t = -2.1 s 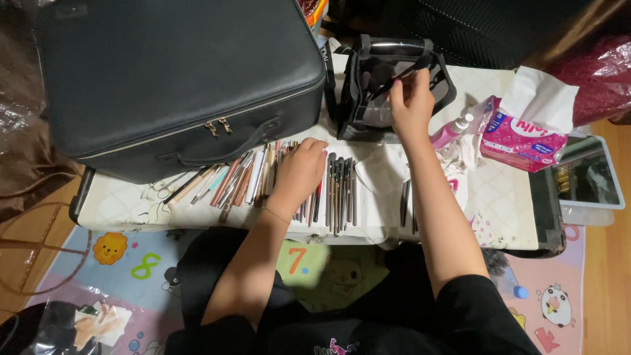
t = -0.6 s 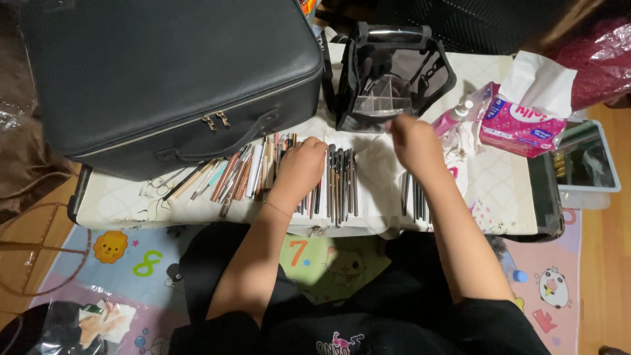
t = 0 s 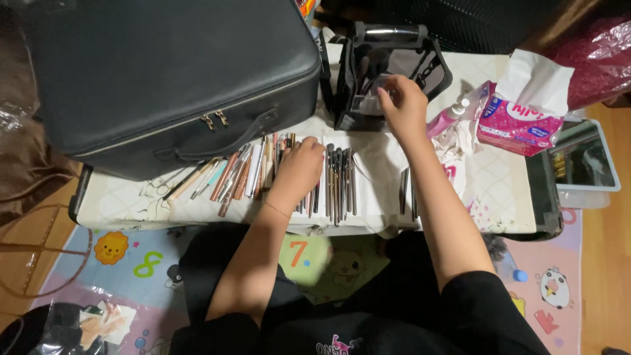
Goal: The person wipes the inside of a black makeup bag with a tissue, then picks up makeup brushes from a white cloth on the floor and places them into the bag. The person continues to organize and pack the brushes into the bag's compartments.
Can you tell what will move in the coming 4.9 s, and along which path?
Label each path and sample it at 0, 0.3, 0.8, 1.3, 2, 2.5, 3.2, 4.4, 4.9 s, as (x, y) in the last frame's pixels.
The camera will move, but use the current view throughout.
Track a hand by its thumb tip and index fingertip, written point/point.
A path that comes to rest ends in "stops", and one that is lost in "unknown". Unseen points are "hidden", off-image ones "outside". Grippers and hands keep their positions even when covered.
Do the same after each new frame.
black makeup brush with tapered fluffy head: (330, 174) (330, 174) (330, 174) (330, 174) (330, 174) (330, 174) (330, 174) (340, 157) (346, 147)
left hand: (320, 158)/(322, 153) (319, 158)/(320, 156) (300, 153)/(304, 155) (302, 156)/(307, 152) (281, 163)/(290, 164) (327, 162)/(324, 160) (324, 156)/(323, 155) (338, 164)/(328, 163) (338, 153)/(333, 155)
right hand: (378, 92)/(383, 85) (374, 89)/(377, 81) (387, 100)/(392, 88) (373, 77)/(381, 69) (338, 185)/(334, 171) (329, 182)/(339, 178) (333, 182)/(343, 181) (341, 187)/(342, 177) (356, 167)/(351, 136)

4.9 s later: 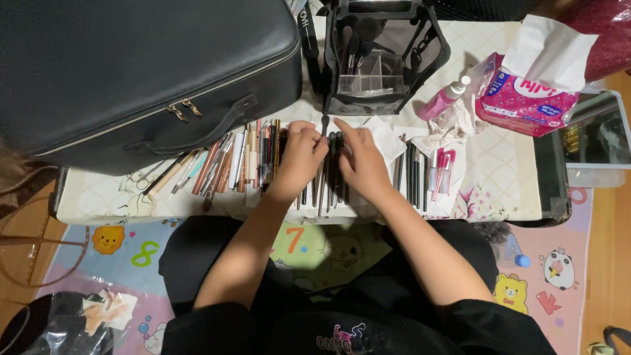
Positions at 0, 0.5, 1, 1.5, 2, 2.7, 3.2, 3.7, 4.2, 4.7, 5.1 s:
black makeup brush with tapered fluffy head: (322, 141) (323, 145) (322, 144) (322, 144) (321, 145) (324, 139) (364, 108) (374, 54) (371, 55) (372, 49) (369, 48)
left hand: (326, 140)/(320, 142) (325, 144)/(324, 145) (323, 137)/(328, 149) (317, 138)/(329, 147) (314, 139)/(326, 149) (327, 139)/(324, 138) (330, 129)/(326, 115) (327, 131)/(328, 117) (325, 136)/(332, 125) (309, 130)/(317, 116) (329, 159)/(329, 165)
right hand: (344, 155)/(338, 122) (352, 159)/(336, 120) (349, 160)/(335, 118) (344, 158)/(334, 115) (345, 155)/(330, 119) (342, 146)/(342, 123) (369, 100)/(371, 92) (375, 53)/(380, 55) (373, 64)/(378, 52) (377, 55)/(383, 52) (378, 61)/(378, 45)

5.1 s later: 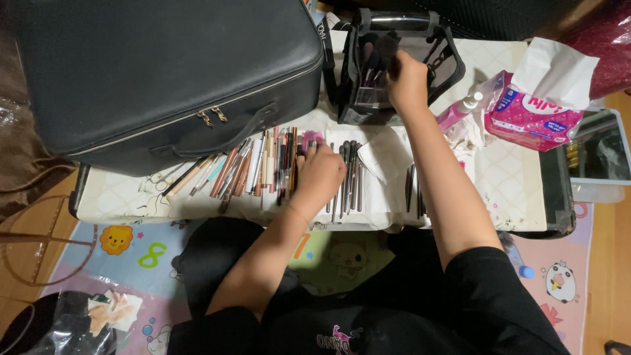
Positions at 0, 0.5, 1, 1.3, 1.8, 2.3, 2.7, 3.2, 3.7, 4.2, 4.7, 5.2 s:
slim black makeup brush: (341, 173) (341, 173) (341, 157) (338, 163) (349, 166) (358, 145) (419, 57) (393, 66) (392, 64) (391, 63) hidden hidden
left hand: (343, 168)/(341, 173) (342, 174)/(336, 170) (342, 162)/(335, 162) (339, 170)/(332, 171) (349, 177)/(344, 175) (358, 160)/(351, 154) (354, 162)/(355, 151) (355, 162)/(357, 154) (355, 164)/(357, 158) (354, 165)/(356, 160) (339, 162)/(339, 161) (336, 173)/(330, 163)
right hand: (392, 76)/(393, 61) (386, 76)/(393, 63) (367, 170)/(349, 137) (376, 163)/(365, 130) (365, 141)/(363, 136) (364, 143)/(363, 145) (428, 50)/(428, 45) (394, 59)/(402, 52) (392, 61)/(397, 54) (396, 64)/(396, 52) (407, 70)/(409, 48) (374, 179)/(372, 173)

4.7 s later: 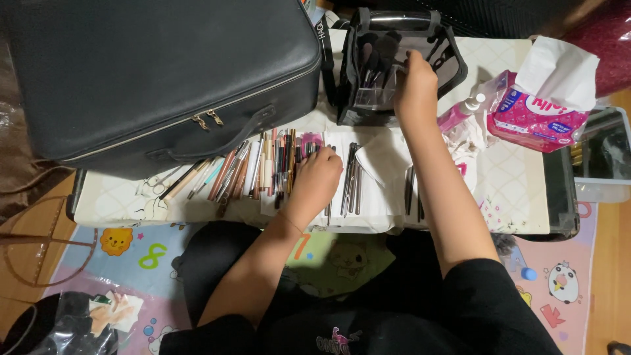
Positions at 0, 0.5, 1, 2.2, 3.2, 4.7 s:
bunch of thin dark makeup brushes: hidden (333, 178) (333, 178) (337, 172) (342, 173) (343, 161)
left hand: (336, 169)/(336, 168) (334, 179)/(328, 169) (316, 178)/(313, 174) (330, 179)/(322, 173) (343, 173)/(334, 185) (340, 167)/(346, 163)
right hand: (405, 76)/(407, 53) (372, 185)/(370, 179) (346, 186)/(340, 177) (345, 187)/(347, 177) (355, 173)/(350, 139) (351, 158)/(348, 154)

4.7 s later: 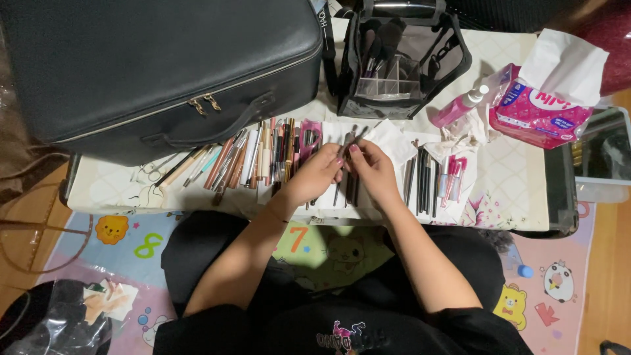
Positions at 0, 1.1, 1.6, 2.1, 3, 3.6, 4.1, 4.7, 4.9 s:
bunch of thin dark makeup brushes: (344, 150) (358, 156) (361, 153) (449, 66) (392, 72) hidden hidden hidden hidden
left hand: (341, 158)/(347, 154) (345, 171)/(347, 181) (350, 170)/(353, 178) (348, 163)/(346, 145) (346, 165)/(351, 151) (341, 168)/(342, 166) (351, 181)/(355, 165) (338, 178)/(338, 165) (317, 165)/(316, 158)
right hand: (353, 148)/(349, 145) (408, 124)/(398, 122) (360, 152)/(359, 146) (443, 67)/(448, 57) (389, 68)/(397, 63) (402, 73)/(403, 66) (376, 167)/(371, 148) (385, 158)/(383, 147) (372, 153)/(373, 145)

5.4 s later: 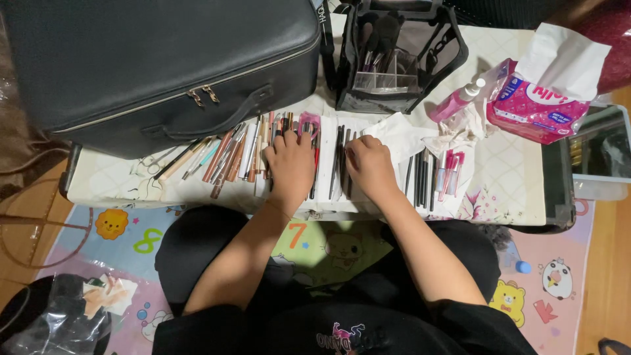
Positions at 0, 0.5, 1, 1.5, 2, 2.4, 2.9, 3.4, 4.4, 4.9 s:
pink brush in a pink sleeve: (310, 126) (340, 137) stops
dark makeup brush with bronze handle: hidden (322, 136) (322, 136) (322, 136) (322, 136) (322, 136) (322, 136) (324, 130) (333, 137) (338, 124)
left hand: (310, 150)/(304, 139) (338, 148)/(335, 148) (323, 145)/(319, 143) (310, 150)/(302, 143) (301, 144)/(303, 146) (313, 145)/(307, 146) (321, 131)/(307, 132) (327, 128)/(316, 134) (312, 135)/(305, 137) (324, 127)/(322, 128)
right hand: (350, 158)/(349, 149) (360, 151)/(360, 144) (356, 152)/(356, 145) (337, 163)/(337, 156) (329, 174)/(316, 154) (331, 174)/(321, 154) (333, 171)/(320, 158) (326, 158)/(323, 149) (327, 161)/(328, 160) (327, 154)/(326, 152)

